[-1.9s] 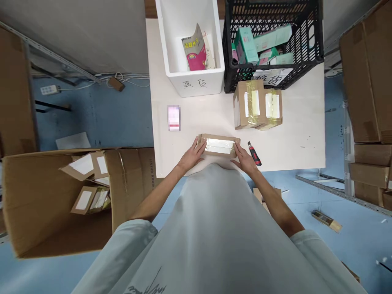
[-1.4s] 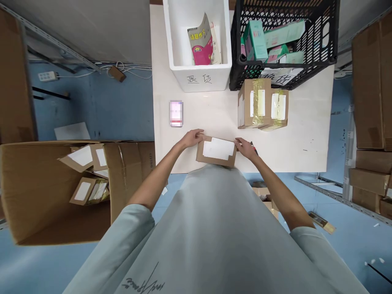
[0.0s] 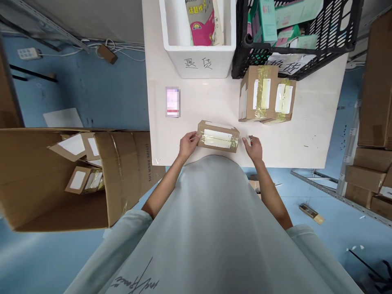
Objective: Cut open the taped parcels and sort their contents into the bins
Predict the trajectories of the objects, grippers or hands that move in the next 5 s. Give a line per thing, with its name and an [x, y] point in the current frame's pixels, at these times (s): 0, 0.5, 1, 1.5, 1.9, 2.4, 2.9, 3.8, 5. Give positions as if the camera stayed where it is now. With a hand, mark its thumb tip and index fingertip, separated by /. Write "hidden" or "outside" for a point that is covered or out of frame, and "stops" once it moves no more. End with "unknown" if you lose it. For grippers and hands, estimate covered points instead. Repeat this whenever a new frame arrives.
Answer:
small taped cardboard parcel: [218, 136] [219, 138] [215, 139] [219, 135] [225, 138] [232, 139] [234, 140] [231, 142] [231, 146]
red and black utility knife: [251, 142] [231, 139] [208, 135] [233, 136] [251, 143] [254, 145] [262, 150] [252, 157] [222, 154]
left hand: [202, 133]/[199, 132] [204, 138]/[204, 132] [202, 139]/[204, 131] [204, 136]/[205, 128] [208, 137]/[209, 129] [239, 148]/[244, 135] [241, 149]/[245, 139] [244, 149]/[247, 138] [219, 136]/[223, 137]

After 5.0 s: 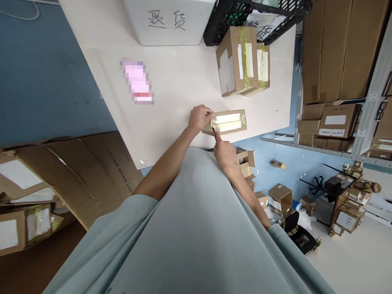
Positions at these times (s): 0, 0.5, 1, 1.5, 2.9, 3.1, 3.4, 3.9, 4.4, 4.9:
small taped cardboard parcel: [225, 122] [229, 123] [230, 125] [230, 126] [263, 173] [281, 203] [288, 193] hidden hidden hidden
red and black utility knife: [215, 134] [255, 121] [248, 131] stops
large taped cardboard parcel: [238, 60] [238, 60] [238, 60] [238, 60] [238, 60] [238, 60] [238, 60] [238, 60] [236, 65] [247, 89]
left hand: [211, 114]/[214, 114] [214, 119]/[218, 116] [216, 125]/[215, 120] [218, 127]/[215, 120] [259, 158]/[253, 156] [283, 185]/[275, 185] [285, 211]/[279, 210] [263, 136]/[256, 133] [230, 121]/[222, 120] [254, 77]/[260, 59]
right hand: [219, 144]/[218, 132] [256, 129]/[260, 120] [239, 132]/[235, 122] [233, 132]/[232, 122] [260, 187]/[257, 182] [271, 217]/[271, 216] [261, 218]/[257, 214] [267, 148]/[262, 147] [241, 80]/[239, 89] [244, 108]/[240, 115]

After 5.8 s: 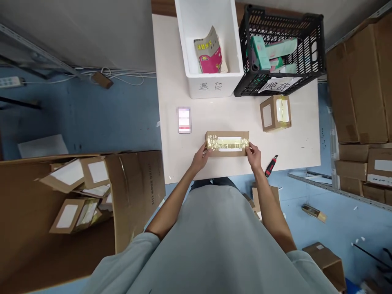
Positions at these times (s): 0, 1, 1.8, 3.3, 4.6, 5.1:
large taped cardboard parcel: [227, 144] [235, 151] [234, 150] [251, 154] [225, 154] [238, 154]
left hand: [210, 150]/[209, 140] [217, 159]/[211, 146] [215, 165]/[214, 157] [256, 170]/[255, 160] [196, 157]/[195, 157] [218, 157]/[213, 155]
right hand: [246, 146]/[245, 142] [250, 156]/[249, 153] [250, 161]/[247, 160] [268, 153]/[266, 153] [234, 169]/[226, 164] [253, 152]/[253, 155]

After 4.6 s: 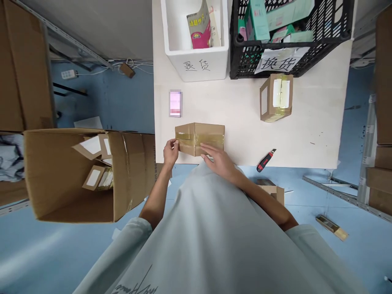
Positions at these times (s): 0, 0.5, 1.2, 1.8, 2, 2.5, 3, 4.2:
red and black utility knife: [265, 161] [265, 161] [265, 161] [265, 161] [265, 161] [265, 161] [266, 159] [232, 137]
large taped cardboard parcel: [200, 139] [218, 142] [223, 142] [231, 135] [231, 135] [231, 135] [231, 135] [210, 143]
taped cardboard parcel with white labels: [277, 97] [277, 97] [277, 97] [275, 97] [276, 96] [254, 91] stops
left hand: [177, 140]/[177, 141] [198, 142]/[194, 140] [203, 147]/[201, 147] [252, 117]/[252, 105] [272, 117]/[270, 105] [252, 110]/[249, 102] [214, 128]/[206, 119] [197, 147]/[198, 140]
right hand: [202, 155]/[196, 148] [236, 142]/[238, 144] [244, 147]/[243, 151] [279, 110]/[286, 110] [282, 110]/[282, 109] [258, 105]/[256, 106] [266, 147]/[274, 147] [237, 140]/[242, 136]

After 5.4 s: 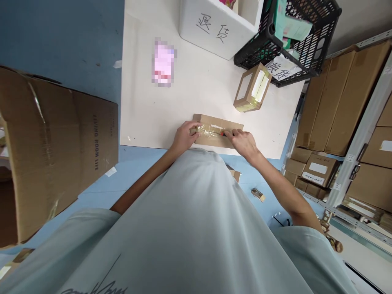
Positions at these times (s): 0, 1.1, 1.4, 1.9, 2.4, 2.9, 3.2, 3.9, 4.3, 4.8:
red and black utility knife: [229, 133] [261, 138] [265, 142] [287, 145] [274, 144] [232, 140] [228, 139] [243, 147] [268, 142] [265, 140]
large taped cardboard parcel: [217, 131] [230, 131] [229, 130] [240, 129] [237, 132] [226, 132] stops
left hand: [199, 133]/[201, 126] [230, 146]/[230, 124] [229, 147]/[243, 121] [236, 144]/[250, 112] [229, 154]/[224, 115] [214, 124]/[215, 119] [214, 126]/[214, 121] [213, 123]/[215, 118] [245, 135]/[243, 137] [244, 136]/[242, 138]
right hand: [235, 137]/[228, 133] [240, 138]/[234, 138] [244, 141]/[237, 141] [255, 139]/[248, 138] [243, 144]/[238, 139] [219, 146]/[217, 136] [219, 146]/[218, 137] [230, 153]/[229, 144] [249, 149]/[248, 140] [245, 145]/[245, 138]

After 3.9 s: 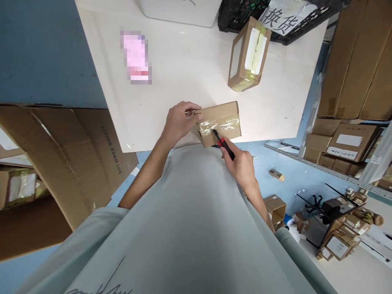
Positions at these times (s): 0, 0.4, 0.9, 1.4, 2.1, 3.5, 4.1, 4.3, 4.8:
red and black utility knife: [224, 145] [246, 135] [241, 131] [244, 143] [233, 127] [215, 127] [211, 124] [220, 123] [242, 126]
large taped cardboard parcel: [218, 124] [218, 121] [216, 123] [219, 123] [203, 128] [219, 120] [219, 121] [221, 120] [226, 125]
left hand: [200, 116]/[201, 109] [240, 123]/[239, 125] [238, 125]/[237, 126] [237, 125]/[236, 125] [200, 137]/[201, 125] [197, 128]/[197, 118] [197, 129]/[197, 117] [197, 128]/[197, 118] [214, 124]/[209, 114]
right hand: [223, 148]/[222, 136] [246, 139]/[245, 127] [241, 134]/[242, 125] [245, 151]/[244, 140] [229, 121]/[230, 126] [215, 130]/[216, 127] [213, 125]/[214, 124] [227, 124]/[225, 125] [243, 131]/[244, 133]

